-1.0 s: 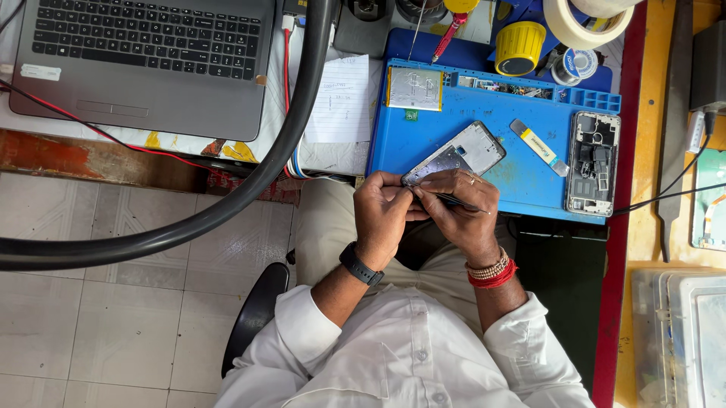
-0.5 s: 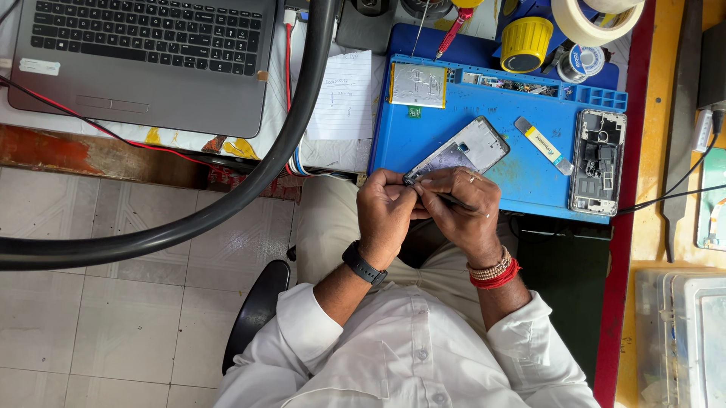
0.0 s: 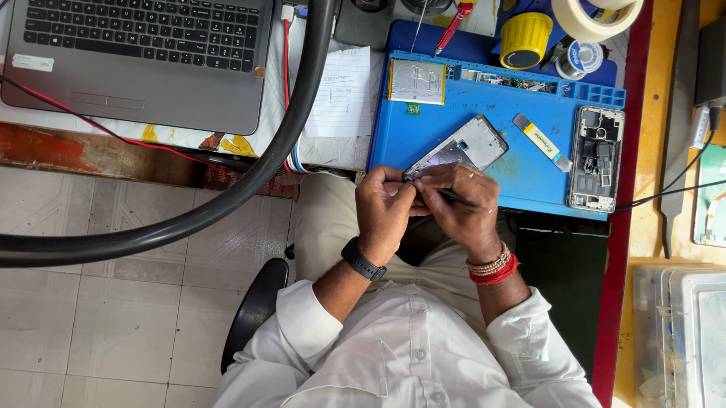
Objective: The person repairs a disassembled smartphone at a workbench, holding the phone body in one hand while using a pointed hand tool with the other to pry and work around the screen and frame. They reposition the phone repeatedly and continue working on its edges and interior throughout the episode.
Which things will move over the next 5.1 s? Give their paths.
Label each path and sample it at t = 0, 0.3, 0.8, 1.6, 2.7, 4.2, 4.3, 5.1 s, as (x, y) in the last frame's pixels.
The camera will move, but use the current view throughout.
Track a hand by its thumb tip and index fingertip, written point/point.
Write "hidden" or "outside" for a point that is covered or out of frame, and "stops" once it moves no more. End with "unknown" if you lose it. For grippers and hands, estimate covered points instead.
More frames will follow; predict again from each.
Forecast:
pointed metal tweezers: (448, 194) (463, 186) (452, 193) (484, 167) (501, 163) (477, 147) (465, 156) (471, 148)
right hand: (421, 185)/(427, 182) (434, 172)/(441, 171) (432, 175)/(440, 175) (450, 156)/(458, 158) (463, 151)/(471, 148) (440, 143)/(445, 150) (431, 158)/(436, 162) (440, 144)/(445, 150)

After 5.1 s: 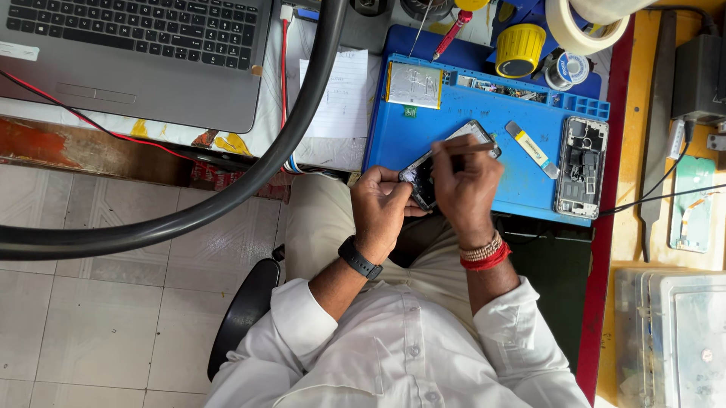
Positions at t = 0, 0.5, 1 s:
pointed metal tweezers: (463, 151) (514, 168) (492, 215)
right hand: (433, 147)/(437, 153) (494, 155)/(499, 154) (484, 191)/(486, 181)

